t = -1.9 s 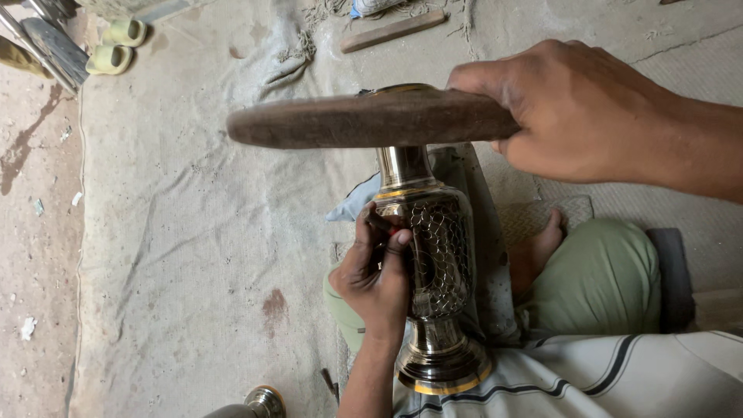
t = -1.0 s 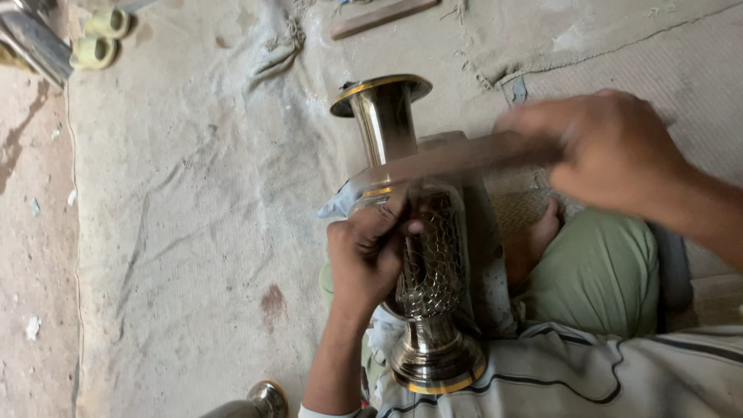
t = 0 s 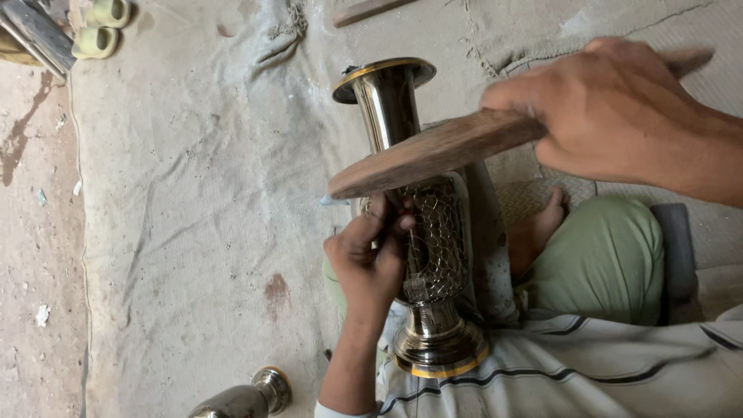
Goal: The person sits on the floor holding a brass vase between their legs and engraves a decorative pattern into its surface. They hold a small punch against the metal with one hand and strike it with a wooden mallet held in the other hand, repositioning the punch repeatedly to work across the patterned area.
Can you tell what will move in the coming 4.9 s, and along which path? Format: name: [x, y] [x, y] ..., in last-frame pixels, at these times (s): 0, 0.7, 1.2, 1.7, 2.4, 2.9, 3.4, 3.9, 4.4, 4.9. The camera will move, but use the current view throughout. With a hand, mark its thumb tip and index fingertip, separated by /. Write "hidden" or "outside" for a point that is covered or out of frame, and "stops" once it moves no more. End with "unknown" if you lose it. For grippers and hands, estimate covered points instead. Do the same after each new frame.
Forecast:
wooden mallet stick: [511, 125] [521, 109] [516, 133] [610, 140] [529, 154] [460, 148] [533, 160] [540, 156] [594, 234] [528, 195]
small metal punch with red band: [392, 207] [394, 213] [406, 206] [451, 209] [403, 220] [385, 235] [415, 210] [441, 210] [468, 238] [437, 226]
left hand: [400, 215]/[401, 204] [406, 218]/[383, 184] [408, 212]/[404, 177] [430, 226]/[457, 188] [403, 223]/[411, 196] [405, 239]/[370, 211] [412, 230]/[414, 187] [422, 232]/[444, 189] [423, 255]/[484, 227] [423, 234]/[444, 200]
right hand: [542, 128]/[494, 107] [561, 128]/[533, 106] [538, 142]/[494, 103] [554, 207]/[561, 180] [557, 163]/[525, 142] [543, 155]/[500, 141] [544, 176]/[526, 150] [552, 193]/[537, 159] [544, 248]/[561, 229] [552, 206]/[550, 180]

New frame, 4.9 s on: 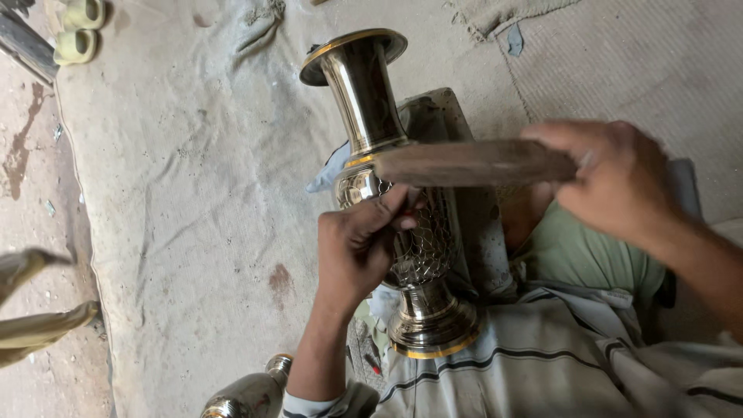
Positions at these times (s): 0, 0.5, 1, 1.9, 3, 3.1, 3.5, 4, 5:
wooden mallet stick: [511, 163] [429, 111] [526, 133] [553, 177] [468, 157] [498, 137] [519, 158] [637, 160] [579, 203]
small metal punch with red band: [411, 203] [373, 228] [401, 208] [439, 213] [368, 246] [367, 233] [420, 212] [445, 227] [418, 239]
left hand: [399, 214]/[414, 176] [386, 228]/[347, 204] [390, 224]/[404, 179] [413, 233]/[446, 189] [382, 243]/[354, 222] [383, 235]/[354, 210] [414, 235]/[423, 188] [413, 255]/[451, 212] [394, 253]/[424, 222]
right hand: [536, 172]/[532, 144] [527, 146]/[493, 124] [554, 143]/[518, 105] [528, 222]/[542, 189] [514, 157]/[481, 134] [542, 158]/[510, 121] [543, 189]/[522, 160] [557, 227]/[556, 200] [539, 241]/[547, 217]

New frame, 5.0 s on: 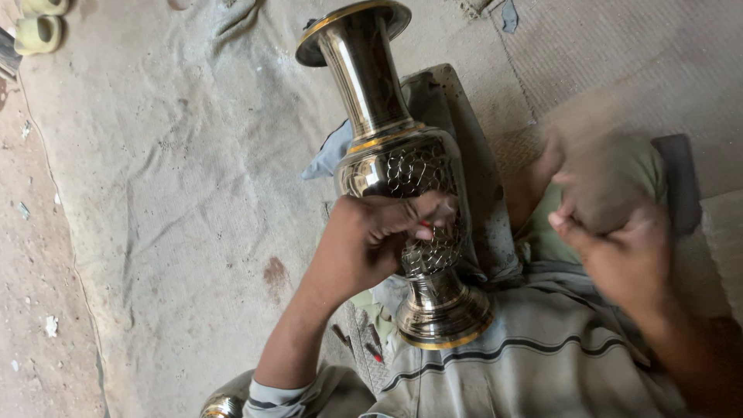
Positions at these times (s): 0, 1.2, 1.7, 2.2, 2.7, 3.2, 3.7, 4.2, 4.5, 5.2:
wooden mallet stick: [598, 174] [530, 171] [524, 206] [470, 150] [505, 143] [501, 145] [556, 127] [559, 169] [565, 126] [493, 100]
small metal punch with red band: [434, 217] [433, 221] [449, 240] [306, 161] [310, 203] [395, 222] [429, 214] [460, 216] [426, 214] [369, 223]
left hand: [408, 234]/[442, 198] [419, 237]/[441, 197] [408, 254]/[451, 231] [316, 167]/[297, 146] [326, 209]/[295, 181] [405, 232]/[378, 199] [418, 231]/[426, 191] [423, 242]/[475, 193] [413, 235]/[423, 193] [391, 230]/[346, 205]
right hand: [555, 216]/[564, 191] [548, 196]/[544, 150] [551, 227]/[552, 199] [464, 245]/[466, 200] [518, 193]/[554, 139] [532, 159]/[503, 113] [614, 150]/[580, 133] [553, 193]/[567, 160] [561, 168]/[551, 131] [551, 98]/[491, 73]

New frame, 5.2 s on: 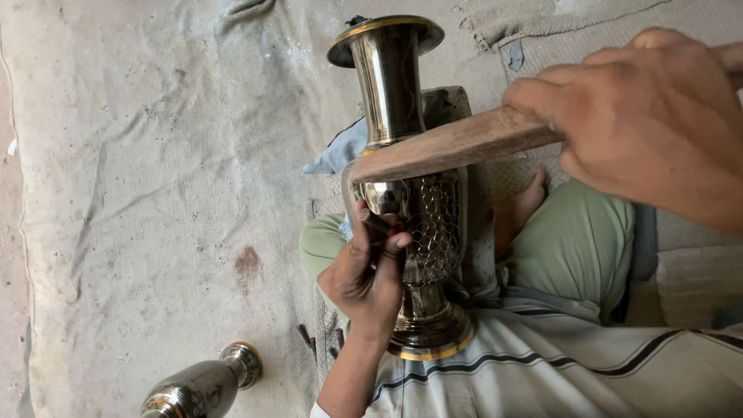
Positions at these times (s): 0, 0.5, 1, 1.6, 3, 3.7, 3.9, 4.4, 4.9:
wooden mallet stick: [517, 128] [512, 142] [536, 157] [537, 185] [494, 138] [517, 186] [565, 184] [617, 121] [514, 109]
small metal punch with red band: [380, 224] [396, 224] [446, 217] [440, 220] [385, 215] [441, 213] [448, 218] [423, 213] [375, 212]
left hand: [398, 234]/[362, 202] [403, 230]/[388, 203] [410, 242]/[459, 193] [403, 245]/[446, 200] [401, 221]/[387, 203] [397, 238]/[449, 203] [396, 231]/[447, 220] [407, 230]/[429, 195] [400, 219]/[362, 187]
right hand: [570, 135]/[520, 102] [530, 148]/[502, 126] [554, 202]/[549, 165] [544, 200]/[543, 187] [536, 151]/[498, 128] [537, 216]/[535, 187] [537, 216]/[551, 194] [548, 199]/[553, 192] [530, 118]/[505, 92]

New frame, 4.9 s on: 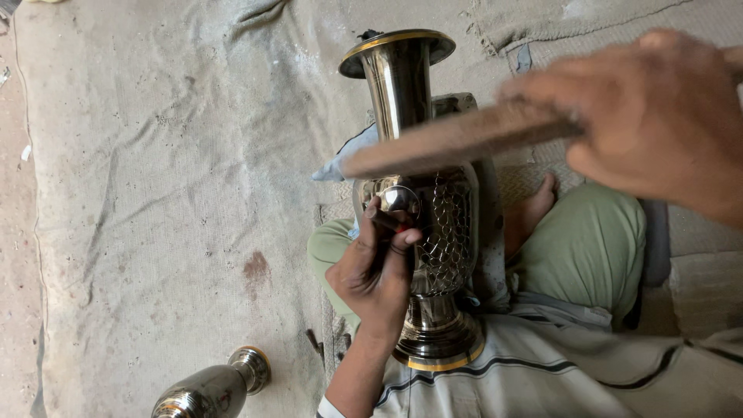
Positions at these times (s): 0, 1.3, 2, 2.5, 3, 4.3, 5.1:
wooden mallet stick: [528, 120] [571, 272] [643, 220] [541, 206] [538, 167] [579, 209] [539, 265]
small metal punch with red band: [388, 222] [476, 257] [470, 233] [456, 222] [405, 211] [482, 220] [482, 260]
left hand: [413, 229]/[376, 198] [425, 255]/[463, 262] [425, 243]/[471, 234] [415, 237]/[467, 201] [414, 221]/[393, 183] [448, 240]/[489, 216] [452, 255]/[487, 264]
right hand: [545, 129]/[519, 103] [565, 252]/[577, 240] [542, 234]/[553, 228] [565, 218]/[565, 204] [576, 189]/[558, 145] [558, 234]/[569, 215] [540, 247]/[557, 240]

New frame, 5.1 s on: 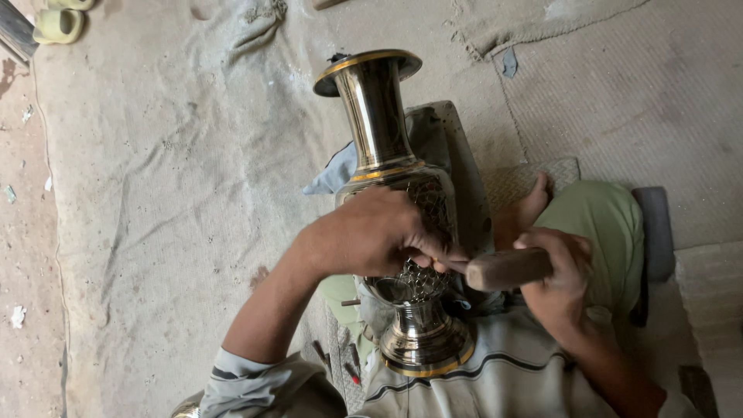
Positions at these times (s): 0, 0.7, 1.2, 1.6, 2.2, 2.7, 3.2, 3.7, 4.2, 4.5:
wooden mallet stick: [520, 266] [524, 123] [521, 124] [476, 112] [520, 202] [509, 218] [604, 190] [535, 208] [525, 214] [486, 188]
small metal punch with red band: [450, 264] [390, 216] [386, 215] [399, 216] [458, 210] [470, 219] [471, 219] [484, 222] [448, 216] [297, 184]
left hand: [422, 260]/[455, 267] [391, 229]/[385, 188] [395, 231]/[372, 197] [404, 227]/[390, 189] [426, 233]/[471, 190] [440, 236]/[487, 203] [438, 245]/[482, 201] [450, 242]/[504, 212] [409, 241]/[450, 214] [307, 183]/[288, 163]
right hand: [520, 247]/[535, 240] [521, 161]/[508, 129] [582, 139]/[546, 104] [554, 154]/[529, 123] [555, 216]/[547, 188] [529, 247]/[535, 223] [551, 225]/[562, 207] [540, 238]/[556, 210] [537, 250]/[548, 224] [463, 261]/[481, 234]

